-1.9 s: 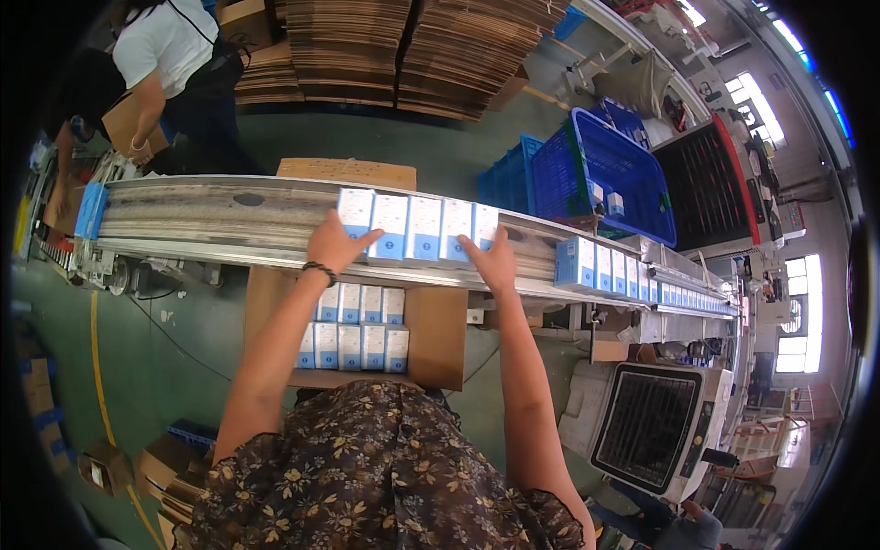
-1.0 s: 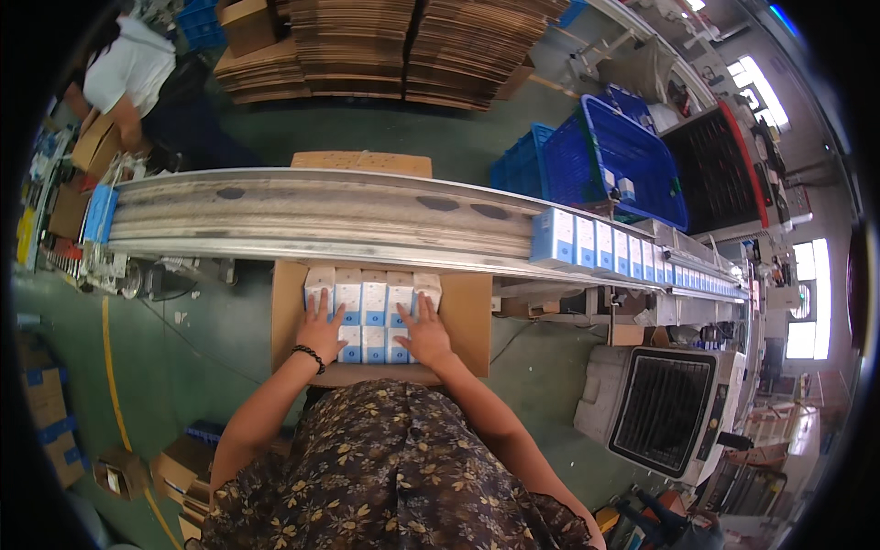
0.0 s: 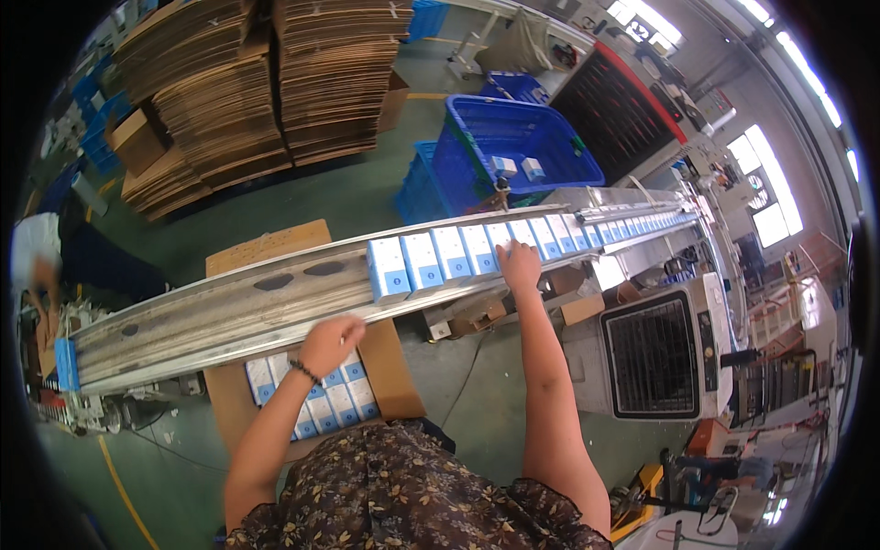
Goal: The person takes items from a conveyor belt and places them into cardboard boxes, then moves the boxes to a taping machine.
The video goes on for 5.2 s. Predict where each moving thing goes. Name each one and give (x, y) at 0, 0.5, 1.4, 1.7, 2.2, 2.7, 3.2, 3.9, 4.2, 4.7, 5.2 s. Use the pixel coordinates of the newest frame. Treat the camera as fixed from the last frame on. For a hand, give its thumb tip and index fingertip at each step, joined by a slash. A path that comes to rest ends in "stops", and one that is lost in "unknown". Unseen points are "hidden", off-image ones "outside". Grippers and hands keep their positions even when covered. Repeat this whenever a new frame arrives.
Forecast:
brown cardboard box: (314, 392) (314, 392) (314, 392) (314, 392) (314, 392) (314, 392) (314, 392) (314, 392) (314, 392) (322, 394) (340, 388)
row of five blue-and-white tissue packs: (450, 254) (276, 279) (330, 422) stops
row of five blue-and-white tissue packs: (561, 235) (561, 235) (561, 235) (561, 235) (490, 244) (308, 281) (286, 409) (311, 370) (317, 375) stops
left hand: (362, 332)/(360, 326) (224, 308)/(196, 294) (280, 419)/(264, 410) (277, 428)/(260, 418) (349, 385)/(348, 388) (290, 300)/(255, 300) (282, 435)/(228, 410) (282, 371)/(259, 366) (257, 408)/(252, 399) (247, 431)/(238, 401) (303, 424)/(300, 394)
right hand: (498, 249)/(514, 242) (322, 287)/(350, 252) (442, 328)/(444, 316) (524, 249)/(528, 243) (512, 234)/(536, 232) (384, 266)/(408, 241) (391, 411)/(407, 364) (345, 359)/(363, 340) (321, 411)/(304, 378) (400, 396)/(400, 363) (378, 392)/(371, 364)

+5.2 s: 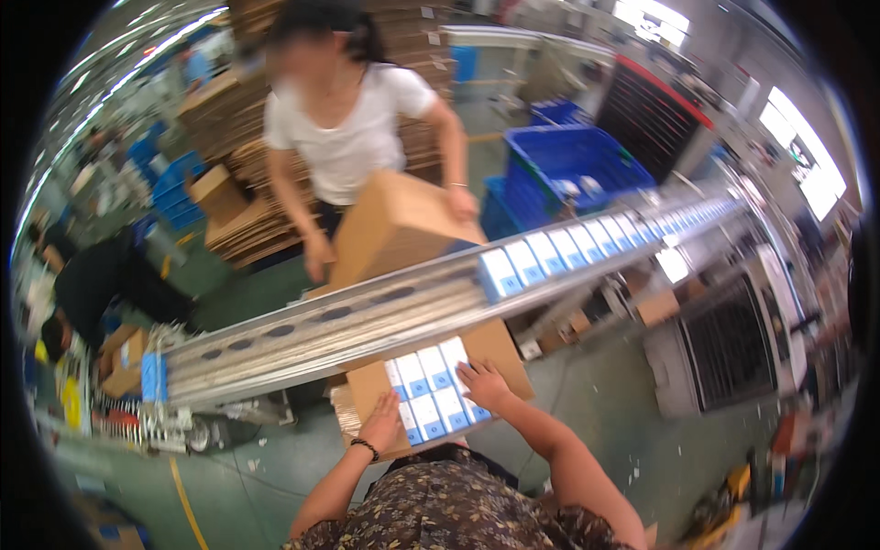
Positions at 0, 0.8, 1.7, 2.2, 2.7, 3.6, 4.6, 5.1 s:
brown cardboard box: (433, 392) (421, 394) (367, 421) (270, 494) outside outside outside outside
left hand: (399, 424)/(397, 398) (405, 410)/(408, 394) (321, 416)/(326, 429) (261, 496)/(279, 507) outside outside outside outside
right hand: (467, 396)/(461, 372) (470, 406)/(463, 373) (434, 380)/(438, 369) (308, 408)/(313, 412) (186, 533)/(194, 543) outside (336, 427)/(338, 418) outside

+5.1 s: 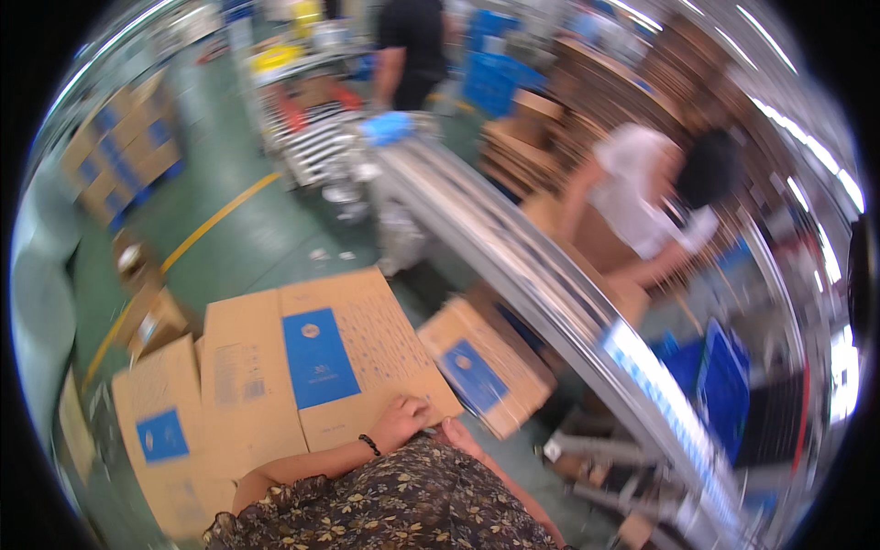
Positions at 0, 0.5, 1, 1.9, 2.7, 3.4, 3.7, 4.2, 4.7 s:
brown cardboard box: (319, 364) (518, 445) (529, 400) (496, 388) (514, 384) (538, 392) stops
row of five blue-and-white tissue packs: hidden hidden (650, 390) (650, 390) (650, 390) (650, 390) (597, 334) (591, 318) (488, 404)
left hand: (425, 424)/(432, 410) (477, 450)/(524, 447) (482, 305)/(495, 282) (462, 364)/(483, 349) (473, 342)/(477, 331) (520, 313)/(525, 303) (555, 302)/(541, 274) (542, 285)/(545, 219) (469, 409)/(454, 401)
right hand: (443, 419)/(428, 410) (548, 447)/(578, 468) (557, 423)/(591, 410) (535, 441)/(515, 432) (441, 352)/(449, 348) (600, 430)/(605, 425) (607, 367)/(626, 377) (589, 379)/(624, 381) (526, 475)/(534, 476)

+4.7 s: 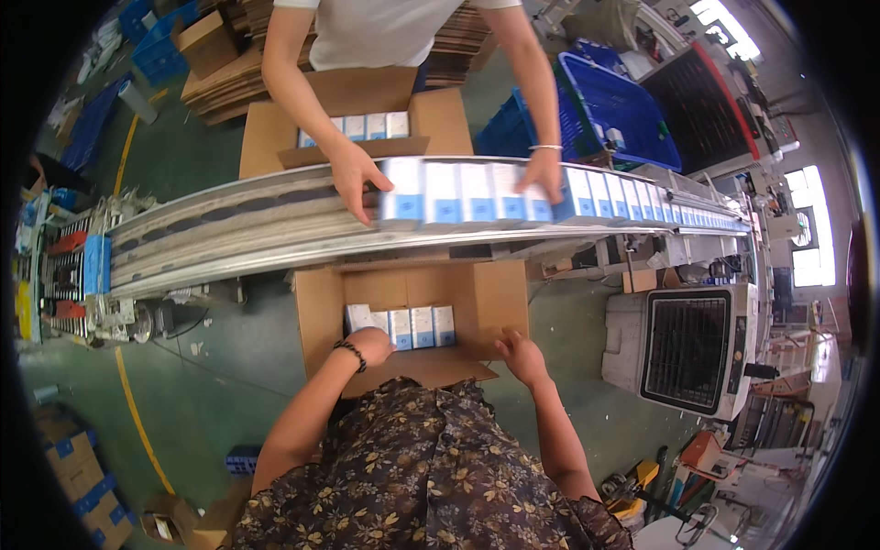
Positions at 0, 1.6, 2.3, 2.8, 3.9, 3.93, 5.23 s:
brown cardboard box: (410, 324) (410, 324) (410, 324) (410, 324) (441, 289) (434, 295) (424, 275)
row of five blue-and-white tissue packs: (400, 327) (423, 314) stops
left hand: (393, 348)/(377, 354) (369, 349)/(366, 340) (368, 355)/(366, 347) (358, 347)/(355, 345) (357, 317)/(354, 299) (350, 322)/(339, 301) (306, 297)/(290, 298)

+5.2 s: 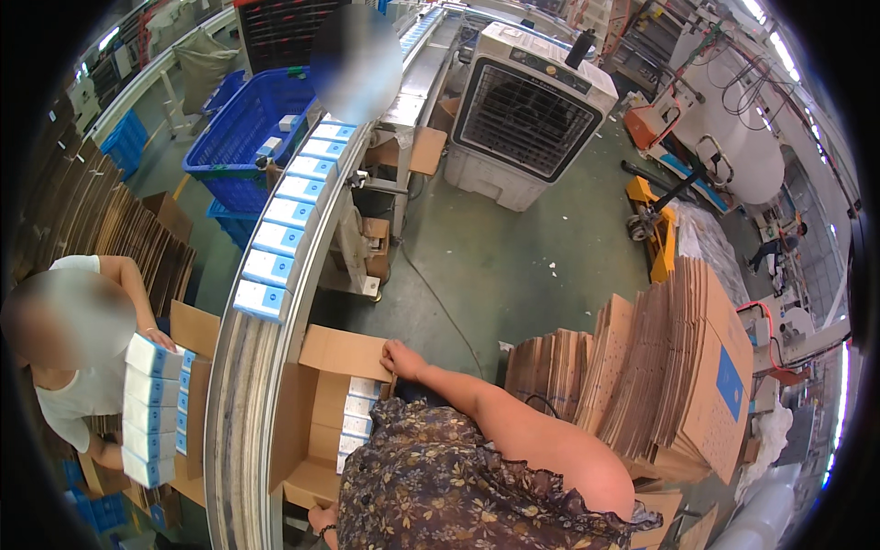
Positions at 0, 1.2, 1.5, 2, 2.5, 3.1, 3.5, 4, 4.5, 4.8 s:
row of five blue-and-white tissue packs: hidden (235, 300) (235, 300) (231, 327) (212, 393) (310, 414) (323, 408) (345, 405) (317, 388) (317, 388)
row of five blue-and-white tissue packs: hidden (304, 180) (304, 180) (304, 180) (304, 180) (304, 180) (304, 180) (304, 180) (304, 180) (249, 343)
left hand: (330, 503)/(327, 516) (317, 472)/(313, 481) (279, 432)/(272, 428) (236, 395)/(223, 412) (217, 437)/(208, 470) (356, 460)/(329, 452) (360, 443)/(339, 429) (337, 430)/(322, 420) (345, 417)/(330, 410) (219, 422)/(204, 440)
right hand: (380, 361)/(385, 353) (297, 224)/(294, 227) (281, 276)/(273, 272) (262, 276)/(261, 242) (226, 338)/(222, 293) (362, 369)/(356, 354) (371, 391)/(357, 370) (340, 383)/(333, 372) (295, 285)/(286, 283) (253, 299)/(249, 258)

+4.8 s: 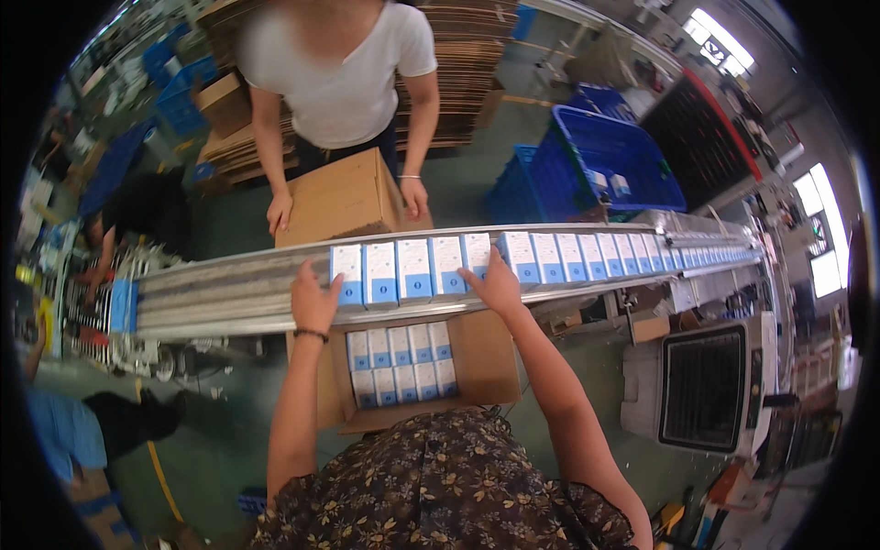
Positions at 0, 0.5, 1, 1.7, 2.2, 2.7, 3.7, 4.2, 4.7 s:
row of five blue-and-white tissue packs: (414, 268) (379, 316) (409, 386) (403, 386) (418, 390) stops
row of five blue-and-white tissue packs: (569, 257) (569, 257) (569, 257) (471, 269) (433, 268) (395, 292) (404, 346) (420, 352) (422, 335)
left hand: (338, 280)/(315, 266) (289, 350)/(230, 304) (390, 415)/(369, 410) (449, 378)/(461, 373) (370, 275)/(346, 267) (328, 337)/(272, 310) (386, 385)/(387, 359) (396, 363)/(394, 341) (424, 352)/(432, 344)
right hand: (459, 275)/(491, 252) (460, 329)/(497, 279) (500, 366)/(504, 349) (520, 277)/(539, 258) (475, 273)/(512, 252) (496, 328)/(551, 287) (433, 374)/(436, 349) (443, 358)/(445, 343) (542, 291)/(547, 277)

